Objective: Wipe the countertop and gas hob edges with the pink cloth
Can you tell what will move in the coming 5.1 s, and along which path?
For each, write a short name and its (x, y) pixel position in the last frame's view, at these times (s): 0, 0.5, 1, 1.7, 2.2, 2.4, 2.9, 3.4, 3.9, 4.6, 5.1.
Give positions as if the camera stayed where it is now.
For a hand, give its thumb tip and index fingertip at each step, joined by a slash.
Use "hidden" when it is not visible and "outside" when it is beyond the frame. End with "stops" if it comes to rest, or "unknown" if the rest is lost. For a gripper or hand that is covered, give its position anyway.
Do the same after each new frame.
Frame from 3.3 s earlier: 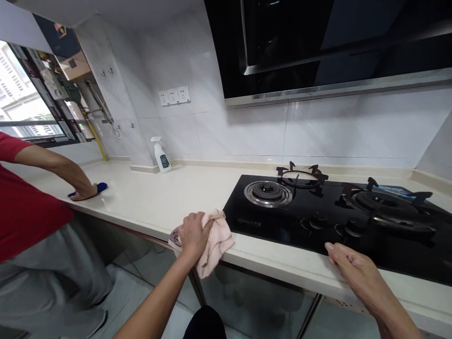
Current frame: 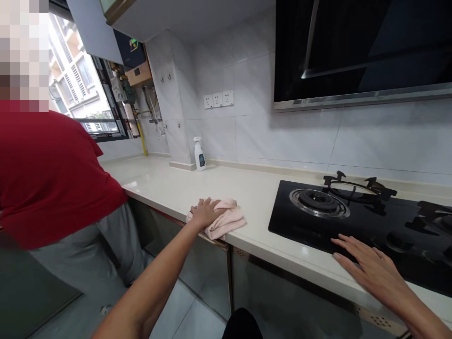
pink cloth: (219, 218) (255, 241) (265, 245) (271, 250) (253, 247) (243, 242) (294, 266) (408, 316) (284, 262) (415, 287) (294, 247)
left hand: (224, 209)/(221, 201) (262, 231)/(256, 217) (271, 242)/(265, 226) (272, 254)/(267, 230) (219, 206)/(223, 204) (231, 209)/(232, 208) (233, 211)/(231, 209) (235, 213)/(230, 208) (232, 212)/(229, 206) stops
right hand: (335, 257)/(331, 242) (335, 259)/(333, 243) (336, 258)/(332, 243) (316, 242)/(311, 229) (256, 254)/(258, 242) (231, 245)/(233, 232) (299, 276)/(289, 257) (417, 320)/(411, 296) (278, 260)/(279, 245) (415, 255)/(416, 253) (280, 225)/(282, 223)

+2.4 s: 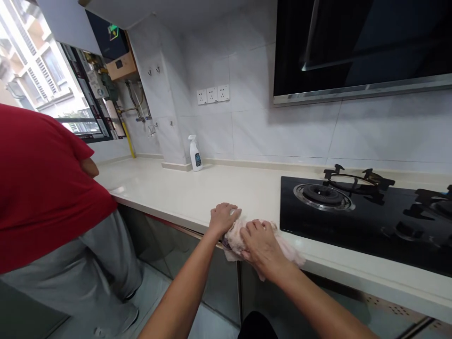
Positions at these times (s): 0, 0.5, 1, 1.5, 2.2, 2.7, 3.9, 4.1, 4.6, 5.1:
pink cloth: (256, 244) (311, 263) (429, 302) (303, 261) (433, 273) (310, 244) (295, 249) (291, 249) (408, 293) (399, 291)
left hand: (238, 209)/(237, 208) (239, 211)/(236, 209) (242, 213)/(236, 208) (238, 212)/(234, 206) (238, 211)/(233, 206) (238, 210)/(233, 205) (238, 210)/(233, 205) (237, 210)/(233, 205) (237, 210)/(232, 206) (241, 220)/(240, 217)
right hand: (243, 248)/(244, 234) (318, 273)/(306, 255) (439, 305)/(429, 282) (297, 259)/(295, 244) (432, 242)/(428, 239) (293, 222)/(293, 220) (272, 250)/(281, 229) (275, 258)/(277, 234) (401, 289)/(399, 267) (395, 280)/(394, 266)

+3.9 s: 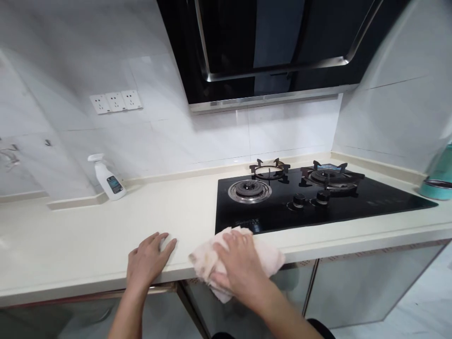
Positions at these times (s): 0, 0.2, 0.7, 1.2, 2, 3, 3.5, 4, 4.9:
pink cloth: (232, 261) (228, 262) (307, 255) (303, 257) (302, 259) (265, 239) (206, 239) (232, 233) (255, 227)
left hand: (172, 240)/(167, 236) (171, 241)/(167, 236) (171, 241)/(167, 236) (173, 254)/(174, 250) (210, 267)/(213, 257) (210, 270)/(216, 259) (210, 272)/(214, 261) (209, 272)/(214, 261) (211, 268)/(213, 258)
right hand: (210, 273)/(216, 245) (216, 280)/(212, 254) (304, 254)/(300, 237) (299, 250)/(298, 238) (300, 248)/(299, 239) (252, 227)/(252, 219) (189, 236)/(188, 228) (226, 220)/(225, 221) (243, 224)/(241, 209)

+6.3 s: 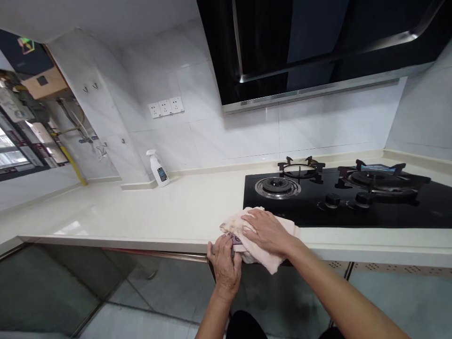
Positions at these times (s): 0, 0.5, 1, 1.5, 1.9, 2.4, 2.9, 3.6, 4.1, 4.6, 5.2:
pink cloth: (260, 237) (276, 239) (287, 237) (300, 239) (241, 239) (246, 244) (283, 249) (206, 247) (203, 239) (220, 213) (229, 197)
left hand: (233, 251)/(234, 240) (239, 239)/(239, 229) (303, 250)/(285, 218) (321, 261)/(305, 226) (239, 257)/(233, 223) (253, 263)/(245, 233) (304, 272)/(290, 234) (208, 255)/(204, 234) (202, 238)/(203, 222) (232, 205)/(223, 200) (242, 190)/(235, 188)
right hand: (244, 231)/(242, 219) (281, 221)/(274, 212) (305, 217)/(301, 216) (314, 224)/(304, 217) (307, 225)/(301, 218) (307, 225)/(301, 217) (315, 225)/(306, 217) (313, 226)/(304, 218) (308, 230)/(301, 219) (303, 232)/(301, 219) (300, 228)/(300, 217)

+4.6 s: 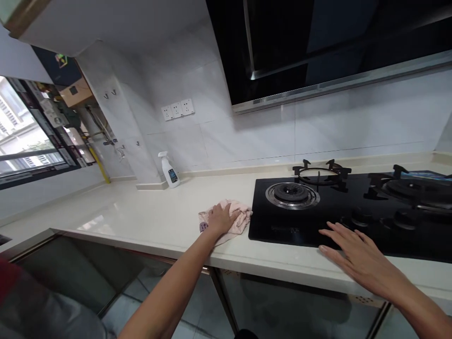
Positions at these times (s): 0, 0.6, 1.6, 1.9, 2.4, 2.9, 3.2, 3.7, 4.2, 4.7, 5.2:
pink cloth: (226, 220) (237, 202) (255, 208) (265, 202) (282, 212) (293, 204) (294, 206) (286, 222) (270, 215) (264, 224) (255, 217)
left hand: (239, 212)/(230, 205) (250, 196)/(244, 192) (269, 202)/(263, 197) (283, 196)/(272, 189) (302, 211)/(292, 199) (316, 205)/(307, 193) (317, 208)/(308, 196) (302, 223)/(297, 210) (286, 213)/(279, 203) (276, 223)/(274, 212) (267, 215)/(269, 209)
right hand: (321, 253)/(319, 234) (317, 248)/(317, 233) (316, 248)/(317, 232) (318, 245)/(317, 231) (317, 246)/(318, 232) (318, 245)/(318, 231) (319, 244)/(318, 231) (326, 240)/(323, 238) (322, 241)/(320, 235) (323, 243)/(320, 234) (322, 246)/(320, 234)

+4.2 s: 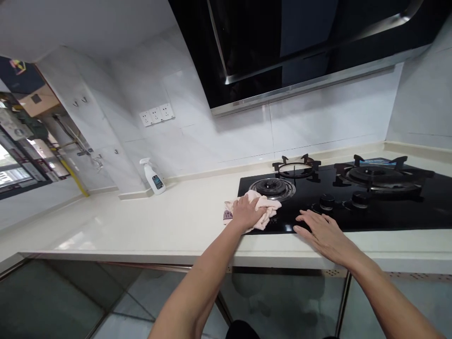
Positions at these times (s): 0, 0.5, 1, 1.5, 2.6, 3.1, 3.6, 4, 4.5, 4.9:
pink cloth: (252, 211) (246, 220) (238, 214) (238, 208) (205, 213) (196, 238) (201, 223) (221, 202) (222, 201) (218, 219)
left hand: (266, 207)/(260, 199) (257, 218)/(255, 207) (249, 211)/(251, 206) (248, 203)/(247, 197) (214, 209)/(213, 204) (205, 233)/(203, 223) (213, 215)/(207, 211) (232, 195)/(225, 192) (233, 197)/(228, 195) (229, 215)/(226, 211)
right hand: (295, 229)/(296, 223) (296, 230)/(296, 223) (296, 232)/(296, 223) (296, 236)/(297, 224) (296, 235)/(296, 224) (297, 236)/(297, 224) (298, 240)/(297, 225) (297, 238)/(298, 224) stops

